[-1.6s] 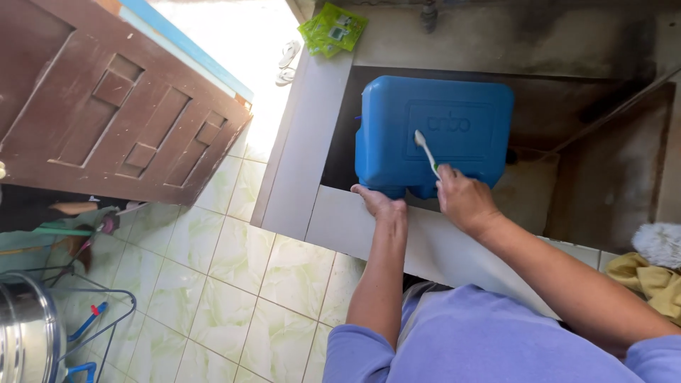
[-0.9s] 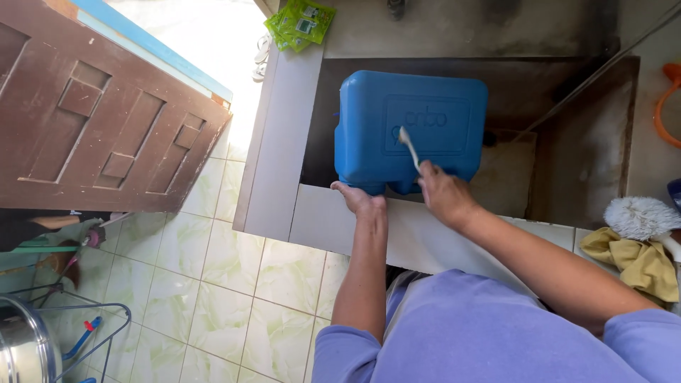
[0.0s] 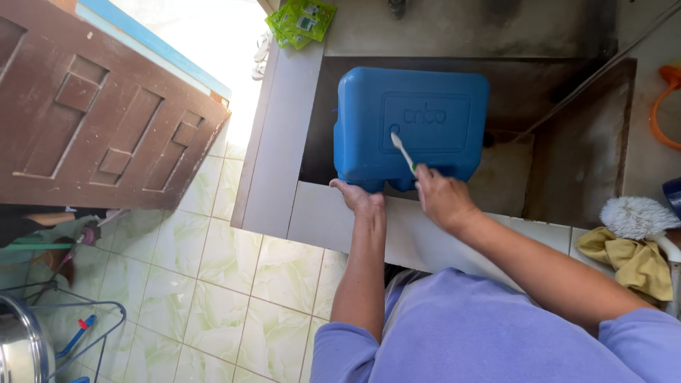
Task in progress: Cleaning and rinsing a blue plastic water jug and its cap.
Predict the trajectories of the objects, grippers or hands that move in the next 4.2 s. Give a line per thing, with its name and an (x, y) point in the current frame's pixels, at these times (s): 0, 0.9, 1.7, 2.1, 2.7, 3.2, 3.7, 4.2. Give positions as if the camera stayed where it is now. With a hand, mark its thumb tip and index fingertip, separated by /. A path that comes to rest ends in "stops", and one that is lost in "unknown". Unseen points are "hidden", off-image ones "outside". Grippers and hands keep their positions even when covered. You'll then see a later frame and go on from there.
blue plastic water jug: (411, 128) (410, 130) (406, 127) (404, 128) (403, 130) (403, 129) (515, 126) (540, 128)
white and green toothbrush: (405, 156) (409, 150) (413, 157) (464, 132) (447, 142) (444, 156) outside hidden
left hand: (327, 185)/(345, 170) (326, 185)/(344, 169) (325, 185)/(343, 170) (325, 187)/(341, 172) (324, 187)/(340, 170) (324, 185)/(342, 167) (401, 116)/(412, 129) (467, 95)/(477, 113)
right hand: (419, 181)/(421, 170) (421, 172)/(423, 158) (422, 184)/(423, 172) (456, 163)/(457, 157) (455, 162)/(458, 152) (454, 174)/(451, 162) outside outside

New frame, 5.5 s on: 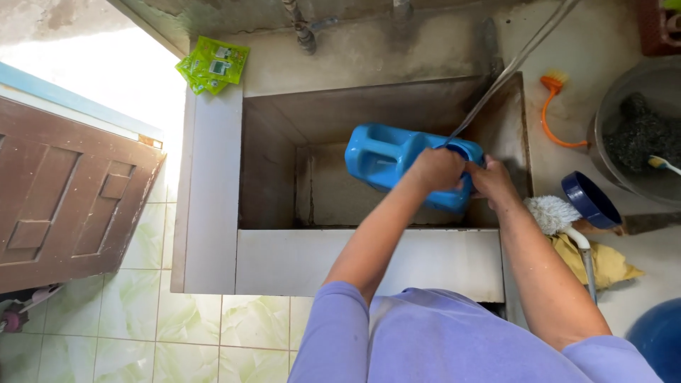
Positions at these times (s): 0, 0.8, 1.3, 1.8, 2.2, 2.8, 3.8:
blue plastic water jug: (411, 165) (406, 183) stops
left hand: (458, 179)/(453, 169) (420, 197)/(397, 174) stops
right hand: (464, 159)/(480, 156) (458, 159)/(467, 152) stops

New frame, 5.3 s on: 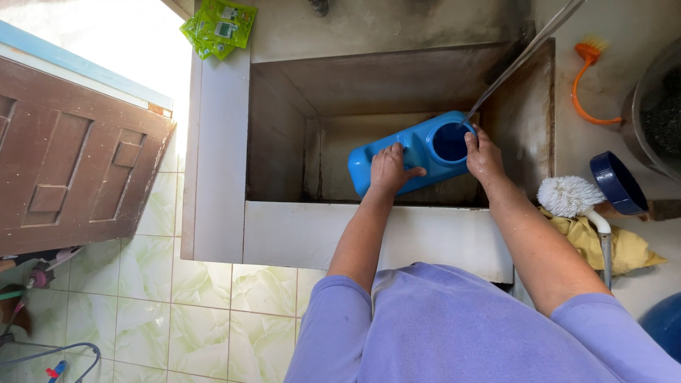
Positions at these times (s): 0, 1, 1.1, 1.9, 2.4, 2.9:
blue plastic water jug: (412, 155) (398, 126) (396, 125) (389, 135) (402, 132) (430, 149)
left hand: (424, 175)/(401, 150) (404, 144)/(369, 133) (400, 141)/(363, 127) (350, 155)/(373, 143) (332, 135)/(360, 125) (339, 150)/(361, 149)
right hand: (467, 133)/(474, 124) (488, 118)/(491, 108) (469, 126)/(470, 125) (518, 118)/(468, 86) (515, 98)/(487, 85) (487, 137)/(489, 134)

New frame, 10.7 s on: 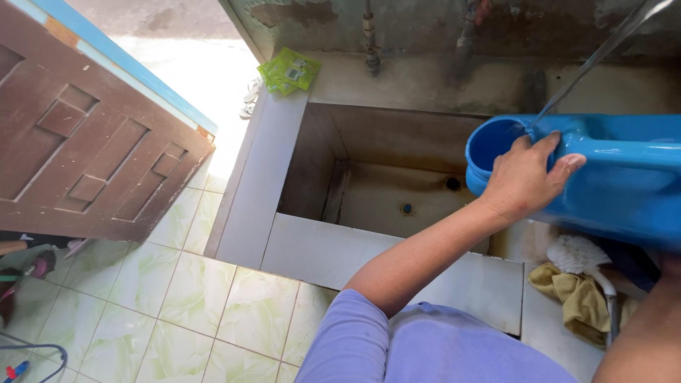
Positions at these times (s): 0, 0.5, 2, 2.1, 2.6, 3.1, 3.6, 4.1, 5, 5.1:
blue plastic water jug: (591, 176) (531, 183) (454, 171) (445, 174) (401, 152) (378, 138) (371, 139) (441, 154) (582, 151) (581, 148)
left hand: (582, 159)/(557, 133) (458, 153)/(445, 153) (386, 152)/(381, 154) (382, 154)/(377, 157) (348, 163)/(364, 160) (340, 158)/(363, 151) (343, 158)/(365, 152) (370, 147)/(374, 151) (589, 158)/(580, 99) (588, 155)/(577, 98)

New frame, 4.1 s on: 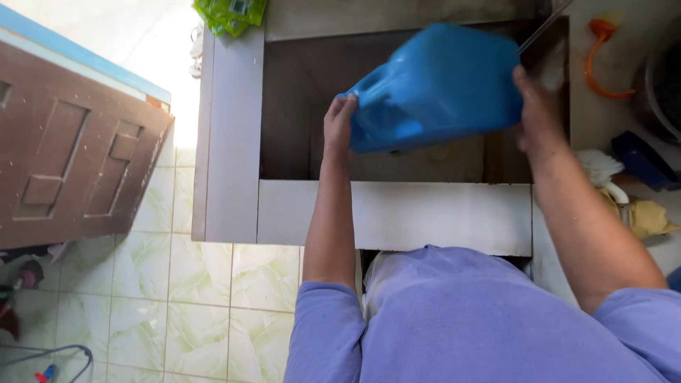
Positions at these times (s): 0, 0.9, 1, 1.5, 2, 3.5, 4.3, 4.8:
blue plastic water jug: (434, 89) (614, 58) (611, 55) (605, 55) (588, 46) (602, 57) (590, 58) (597, 58)
left hand: (350, 97)/(354, 99) (634, 70)/outside (632, 66)/outside (618, 59)/outside (605, 55)/outside (618, 64)/outside (605, 67)/outside (609, 68)/outside
right hand: (518, 70)/(512, 65) outside/(660, 46) outside/(658, 48) outside/(658, 43) outside/(665, 58) outside/(651, 50) outside/(658, 62) outside/(651, 58)

